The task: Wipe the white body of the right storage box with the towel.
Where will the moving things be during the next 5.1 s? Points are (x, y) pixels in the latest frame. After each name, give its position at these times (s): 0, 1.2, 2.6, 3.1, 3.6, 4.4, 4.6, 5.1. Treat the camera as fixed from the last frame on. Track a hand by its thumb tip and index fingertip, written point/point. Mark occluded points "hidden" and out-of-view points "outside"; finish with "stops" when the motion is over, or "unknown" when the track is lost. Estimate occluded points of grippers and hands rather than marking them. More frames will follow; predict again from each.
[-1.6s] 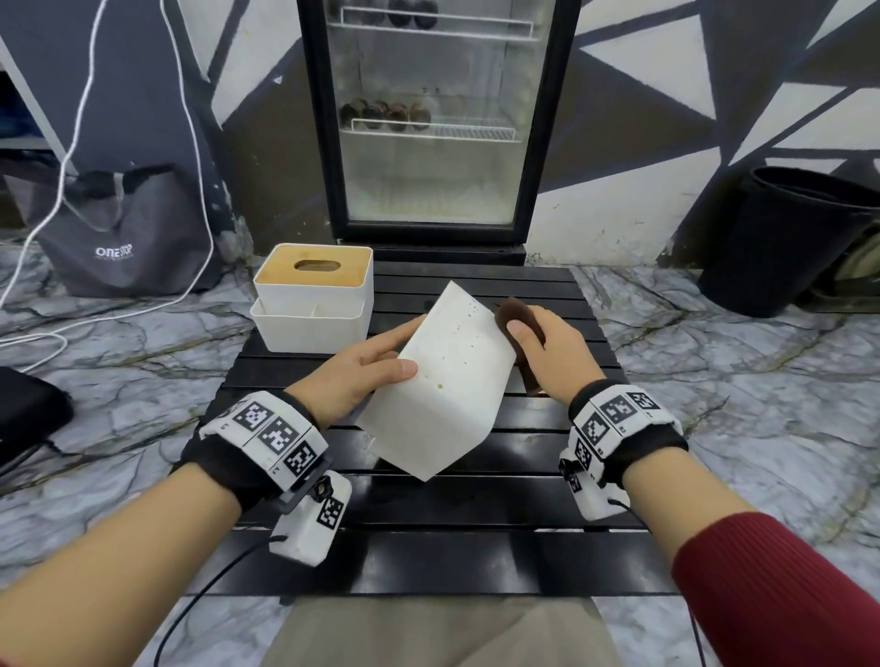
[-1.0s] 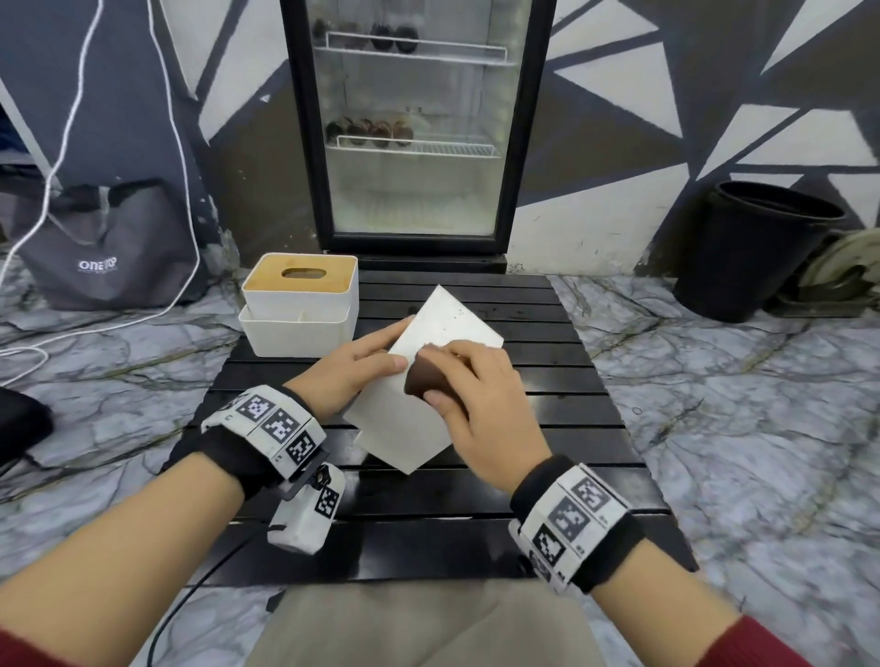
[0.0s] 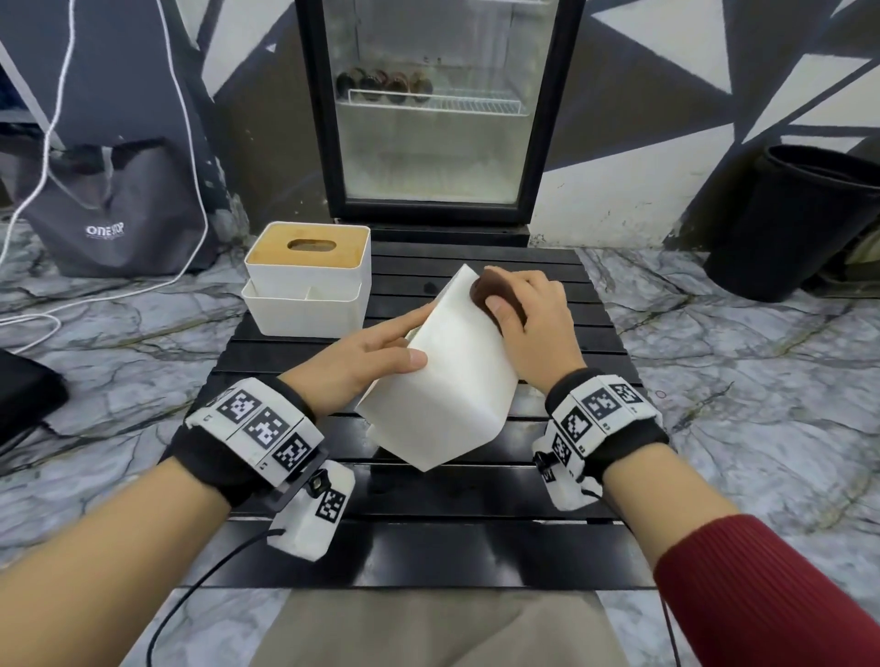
folded brown towel: (491, 292) (474, 343) (498, 282) (526, 305) (465, 349) (485, 286) (491, 279) (522, 299)
left hand: (424, 358)/(449, 304) (450, 351)/(456, 301) (447, 353)/(453, 303) (434, 357)/(452, 307) (434, 349)/(462, 306) (452, 364)/(469, 303) (447, 359)/(467, 304) (440, 355)/(465, 305)
right hand: (495, 295)/(487, 267) (476, 354)/(464, 319) (495, 284)/(490, 266) (525, 308)/(518, 289) (466, 366)/(456, 322) (483, 292)/(478, 259) (489, 278)/(485, 258) (518, 298)/(511, 289)

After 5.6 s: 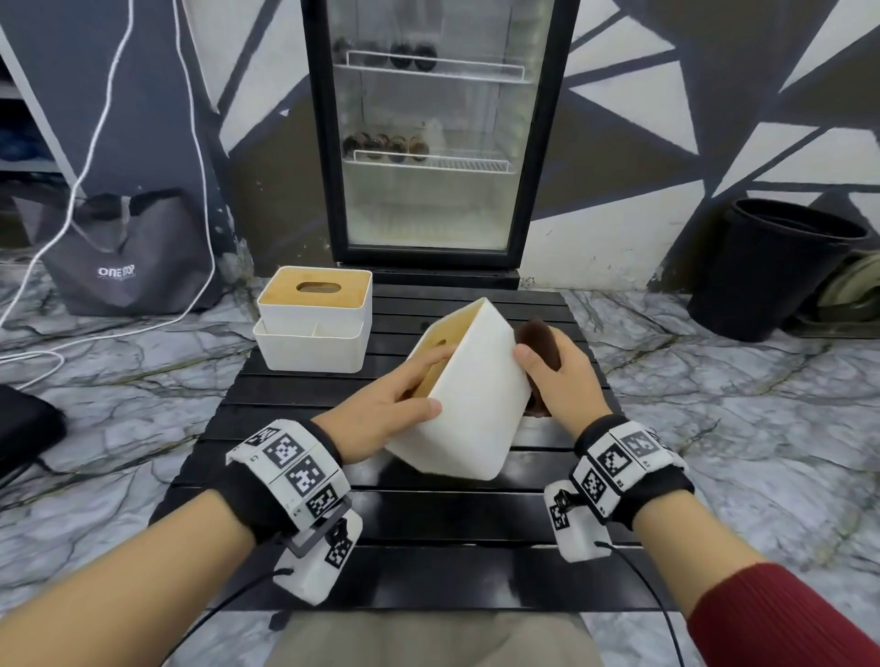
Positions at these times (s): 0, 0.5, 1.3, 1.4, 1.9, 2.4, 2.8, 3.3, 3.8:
white storage box with wooden lid: (461, 389) (437, 409) (434, 413) (435, 411) (436, 407) (433, 409) (426, 411) (424, 412) (433, 408)
folded brown towel: (538, 347) (506, 375) (494, 391) (499, 381) (512, 354) (538, 374) (462, 393) (467, 378) (486, 339)
left hand: (440, 406)/(464, 348) (448, 359)/(415, 309) (428, 386)/(441, 340) (425, 385)/(443, 340) stops
right hand: (519, 344)/(522, 325) (485, 390)/(490, 344) (486, 400)/(479, 367) (491, 387)/(485, 358) (507, 351)/(500, 335) (534, 365)/(532, 349) (460, 403)/(453, 367) (463, 387)/(456, 352) (482, 345)/(479, 314)

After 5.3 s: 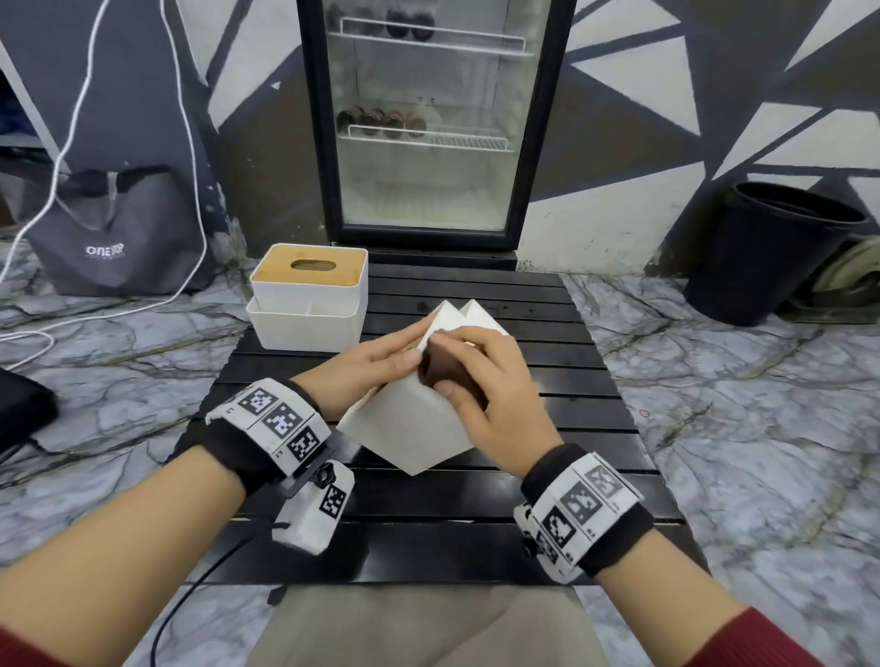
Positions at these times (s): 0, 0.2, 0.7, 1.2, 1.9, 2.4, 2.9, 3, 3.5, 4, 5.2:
white storage box with wooden lid: (419, 393) (418, 394) (425, 395) (431, 387) (433, 385) (419, 393) (417, 394) (419, 393) (423, 386) (428, 385) (428, 369)
folded brown towel: (444, 367) (439, 368) (460, 324) (484, 306) (530, 346) (440, 370) (440, 341) (443, 328) (463, 308) (492, 312) (502, 350)
left hand: (434, 349)/(449, 313) (433, 346)/(451, 312) (428, 359)/(449, 315) (424, 359)/(442, 314) (418, 355)/(438, 313) (425, 350)/(447, 313) (419, 350)/(440, 317) (418, 352)/(440, 315) (413, 353)/(436, 310) (414, 355)/(434, 312) (430, 397)/(414, 306)
right hand: (440, 379)/(434, 337) (435, 381)/(428, 339) (458, 334)/(449, 298) (482, 310)/(477, 283) (524, 347)/(522, 329) (437, 386)/(432, 344) (437, 350)/(428, 313) (441, 339)/(431, 304) (459, 312)/(455, 284) (490, 314)/(485, 296) (487, 360)/(483, 320)

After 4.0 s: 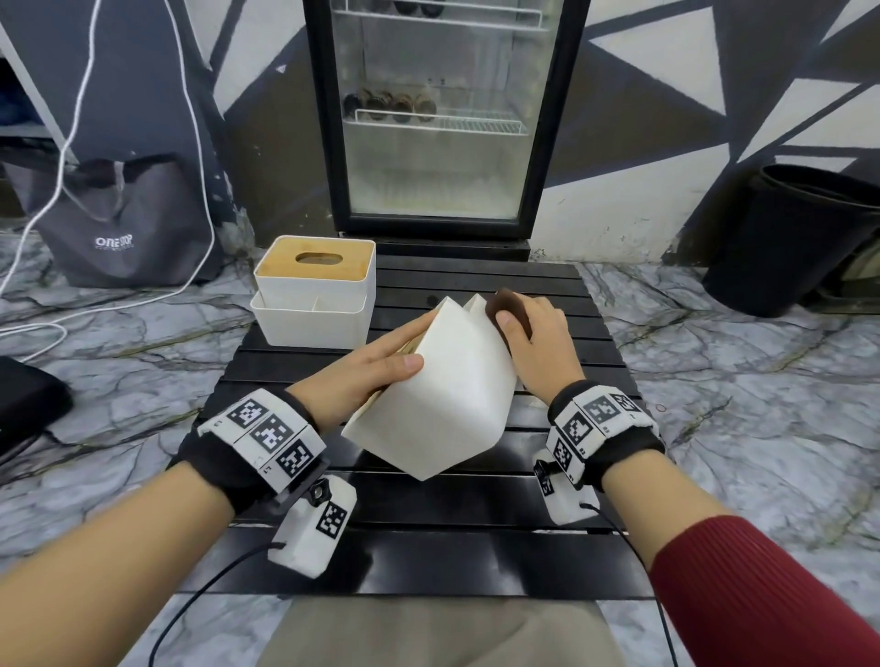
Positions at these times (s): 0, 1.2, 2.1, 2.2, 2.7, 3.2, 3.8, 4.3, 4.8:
white storage box with wooden lid: (439, 389) (438, 373) (434, 382) (438, 386) (442, 404) (444, 403) (440, 401) stops
folded brown towel: (506, 309) (518, 352) (505, 383) (506, 379) (527, 351) (533, 340) (546, 349) (463, 394) (477, 355)
left hand: (423, 359)/(445, 311) (440, 403)/(423, 305) (410, 379)/(416, 329) (406, 383)/(418, 334) (409, 409)/(431, 351) (409, 402)/(432, 349) (405, 398)/(426, 347) (412, 398)/(432, 345) (407, 402)/(433, 349)
right hand: (504, 311)/(499, 292) (501, 362)/(498, 320) (491, 389)/(481, 353) (492, 386)/(483, 351) (516, 357)/(510, 326) (523, 337)/(517, 316) (529, 346)/(534, 323) (455, 406)/(451, 360) (474, 368)/(464, 325)

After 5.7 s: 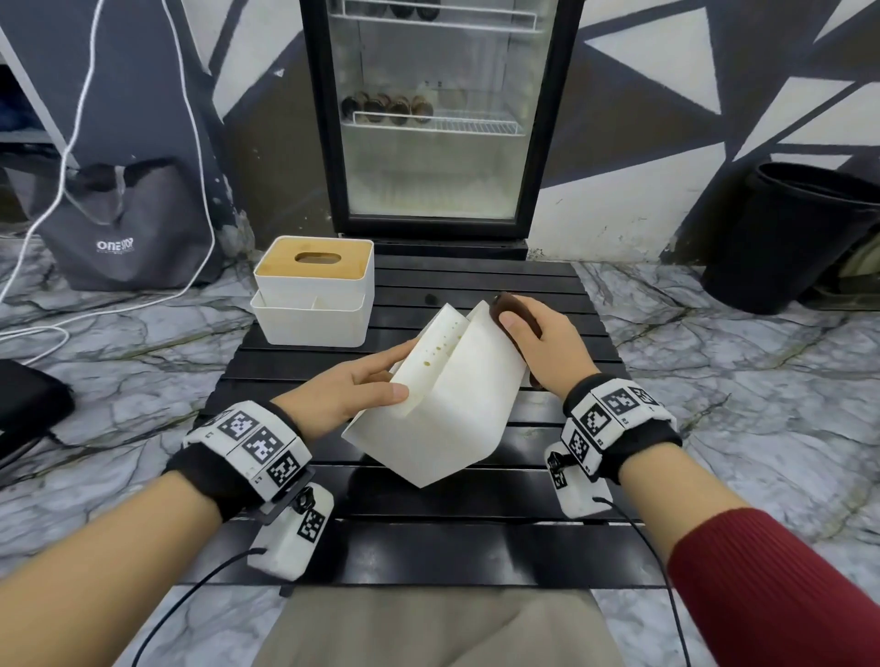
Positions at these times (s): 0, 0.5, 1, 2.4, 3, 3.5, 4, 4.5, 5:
white storage box with wooden lid: (441, 396) (441, 397) (430, 401) (436, 398) (419, 379) (425, 385) (433, 381) (441, 376) (442, 385)
folded brown towel: (512, 312) (540, 340) (468, 376) (480, 307) (450, 296) (470, 317) (495, 315) (513, 365) (520, 362)
left hand: (407, 395)/(430, 342) (414, 395)/(432, 342) (411, 391)/(433, 342) (402, 398)/(423, 342) (438, 383)/(395, 304) (448, 377)/(411, 310) (446, 385)/(425, 310) (402, 340)/(382, 290) (432, 322)/(413, 295)
right hand: (506, 313)/(499, 295) (536, 335)/(530, 318) (465, 387)/(454, 348) (476, 312)/(468, 283) (447, 301)/(457, 279) (465, 321)/(466, 292) (487, 313)/(480, 296) (501, 364)/(492, 330) (509, 357)/(500, 330)

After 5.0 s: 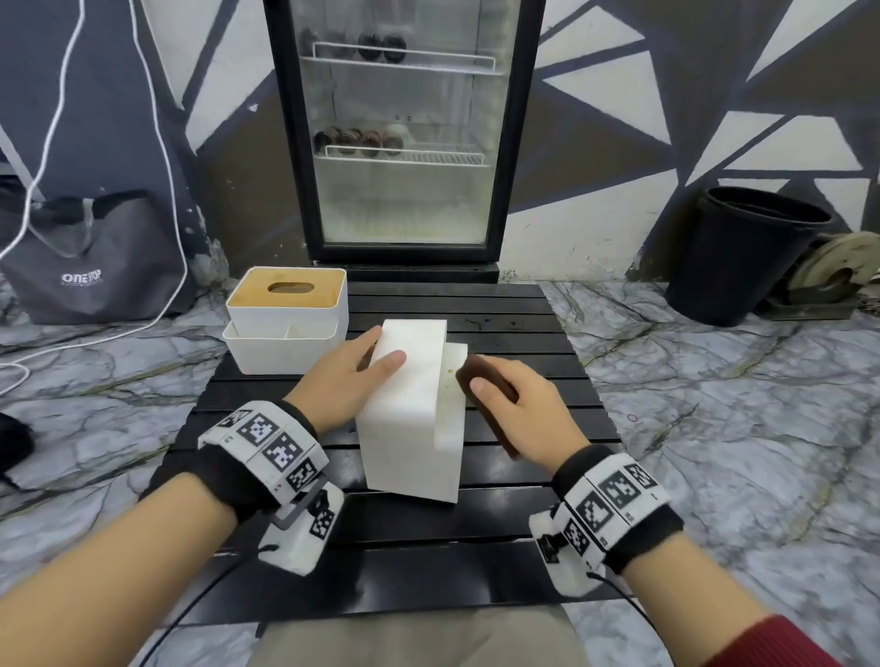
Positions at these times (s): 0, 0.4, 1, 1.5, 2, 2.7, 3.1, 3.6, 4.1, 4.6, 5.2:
folded brown towel: (485, 384) (464, 357) (459, 366) (459, 362) (458, 376) (462, 358) (473, 384) (463, 393) (464, 393) (464, 390) (462, 401)
left hand: (401, 348)/(383, 323) (452, 379)/(392, 343) (430, 366)/(401, 337) (429, 368)/(401, 345) (430, 368)/(400, 343) (431, 366)/(392, 330) (437, 349)/(394, 317) (436, 348)/(396, 320) (443, 352)/(402, 334) stops
right hand: (475, 379)/(466, 353) (458, 363)/(455, 346) (447, 364)/(434, 347) (447, 360)/(434, 342) (445, 371)/(431, 353) (458, 359)/(446, 337) (475, 389)/(464, 363) (442, 395)/(435, 375) (443, 395)/(437, 372) (447, 392)/(436, 372) (445, 404)/(436, 381)

